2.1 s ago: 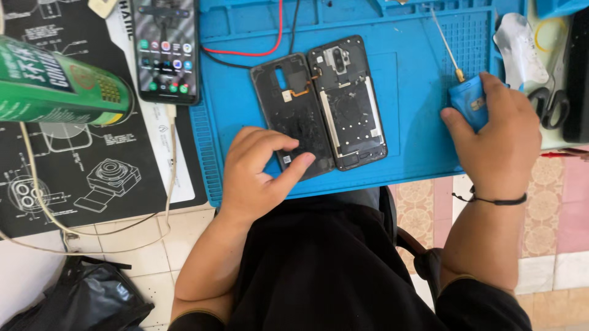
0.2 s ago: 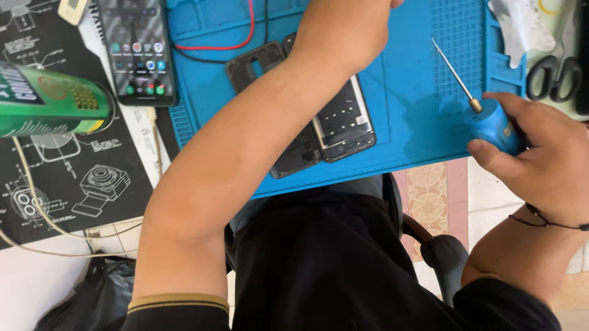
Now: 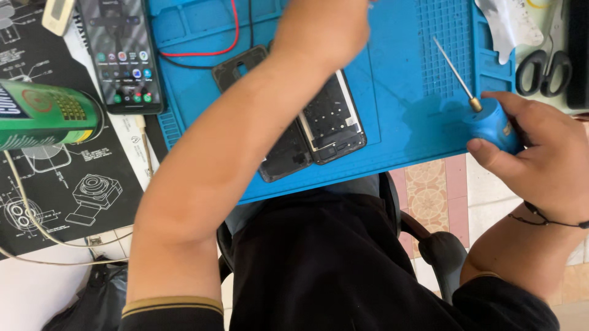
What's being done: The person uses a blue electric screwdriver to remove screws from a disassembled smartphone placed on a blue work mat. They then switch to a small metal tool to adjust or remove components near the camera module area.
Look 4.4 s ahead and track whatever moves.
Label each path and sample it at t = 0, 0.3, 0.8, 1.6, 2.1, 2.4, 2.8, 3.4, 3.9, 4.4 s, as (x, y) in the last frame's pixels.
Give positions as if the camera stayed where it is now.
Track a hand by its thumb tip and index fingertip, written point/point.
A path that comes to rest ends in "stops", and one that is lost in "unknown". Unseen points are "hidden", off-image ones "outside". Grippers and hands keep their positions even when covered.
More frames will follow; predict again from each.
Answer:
blue electric screwdriver: (492, 124) (487, 118) (454, 129) (404, 122) (398, 123) (399, 124) (399, 124) (390, 128) (387, 125) (383, 120)
right hand: (469, 143)/(491, 95) (465, 137)/(489, 96) (441, 154)/(457, 97) (405, 144)/(400, 94) (398, 145)/(397, 96) (398, 145)/(397, 96) (397, 144)/(396, 95) (391, 149)/(385, 100) (388, 145)/(384, 96) (390, 143)/(379, 96)

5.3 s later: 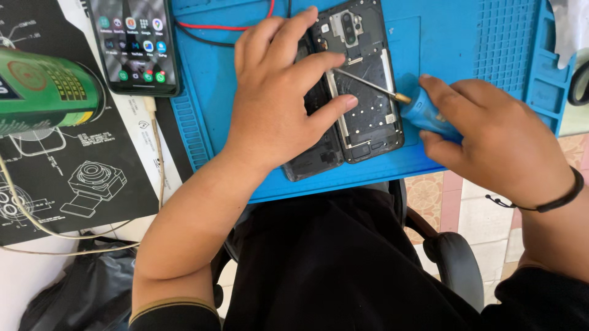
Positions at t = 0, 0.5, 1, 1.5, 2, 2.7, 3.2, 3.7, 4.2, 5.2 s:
blue electric screwdriver: (425, 110) (439, 121) (458, 127) (457, 138) (517, 114) (516, 114) (514, 114) (513, 111) (511, 115) (459, 126)
left hand: (349, 106)/(338, 62) (352, 103)/(341, 42) (350, 117)/(352, 80) (370, 133)/(368, 115) (360, 70)/(357, 60) (383, 43)/(382, 38) (401, 10)/(393, 4) unknown
right hand: (427, 138)/(426, 83) (435, 150)/(427, 97) (456, 152)/(445, 96) (441, 170)/(437, 111) (487, 140)/(500, 84) (489, 135)/(510, 82) (488, 135)/(512, 81) (489, 134)/(512, 81) (484, 140)/(507, 81) (450, 142)/(465, 105)

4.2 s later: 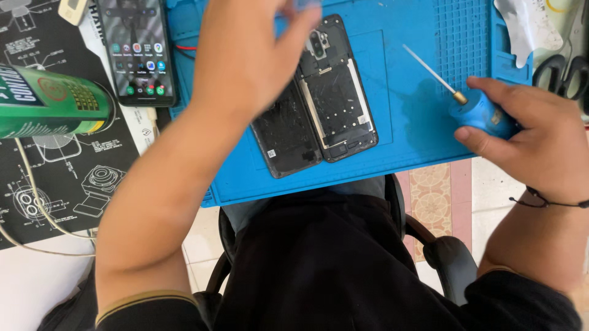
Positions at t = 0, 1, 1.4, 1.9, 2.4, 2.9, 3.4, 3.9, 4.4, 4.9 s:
blue electric screwdriver: (478, 112) (429, 124) (418, 124) (410, 122) (406, 120) (407, 122) (429, 121) (428, 127) (428, 136) (427, 137)
left hand: (314, 37)/(300, 19) (337, 154)/(315, 92) (337, 156)/(312, 91) (337, 156)/(308, 92) (335, 156)/(307, 88) (336, 154)/(306, 86) (335, 153)/(313, 92) (337, 152)/(320, 103) stops
right hand: (457, 137)/(470, 82) (423, 140)/(431, 104) (416, 140)/(424, 104) (407, 137)/(411, 99) (405, 137)/(408, 100) (407, 137)/(407, 101) (420, 137)/(425, 98) (421, 141)/(427, 106) (420, 147)/(426, 113) (420, 148)/(425, 114)

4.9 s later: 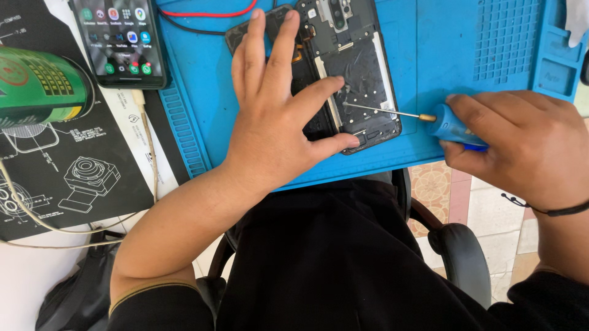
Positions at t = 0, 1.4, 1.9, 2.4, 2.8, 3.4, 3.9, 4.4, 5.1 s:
blue electric screwdriver: (456, 126) (446, 133) (475, 124) (464, 129) (465, 125) (462, 127) (463, 133) (466, 135) (457, 142)
right hand: (445, 138)/(456, 101) (438, 150)/(441, 111) (465, 136)/(475, 96) (456, 138)/(465, 103) (456, 139)/(468, 98) (455, 139)/(464, 100) (456, 144)/(463, 109) (458, 145)/(467, 109) (448, 151)/(456, 118)

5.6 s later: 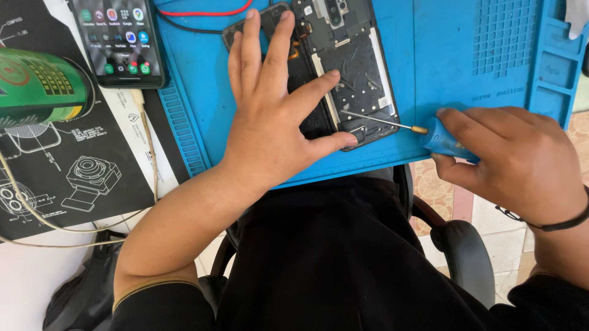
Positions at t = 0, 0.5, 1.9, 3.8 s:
blue electric screwdriver: (447, 139) (453, 131) (475, 112) (484, 111)
left hand: (352, 144)/(335, 84) (353, 141)/(334, 82) (358, 87)/(345, 91) (395, 57)/(390, 14)
right hand: (441, 153)/(448, 115) (442, 147)/(453, 104) (453, 134)/(477, 89) (462, 138)/(477, 76)

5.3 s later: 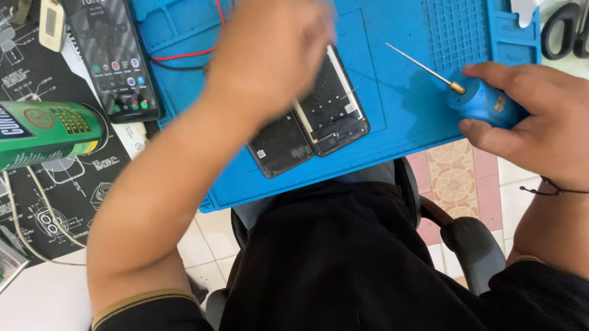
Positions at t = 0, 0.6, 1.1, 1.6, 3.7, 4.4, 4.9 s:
blue electric screwdriver: (483, 102) (486, 102) (489, 103) (485, 101) (478, 106) (441, 130) (445, 127)
right hand: (464, 123)/(473, 70) (466, 123)/(478, 67) (467, 126)/(480, 68) (467, 124)/(479, 67) (462, 130)/(475, 72) (440, 143)/(427, 101) (445, 142)/(435, 98)

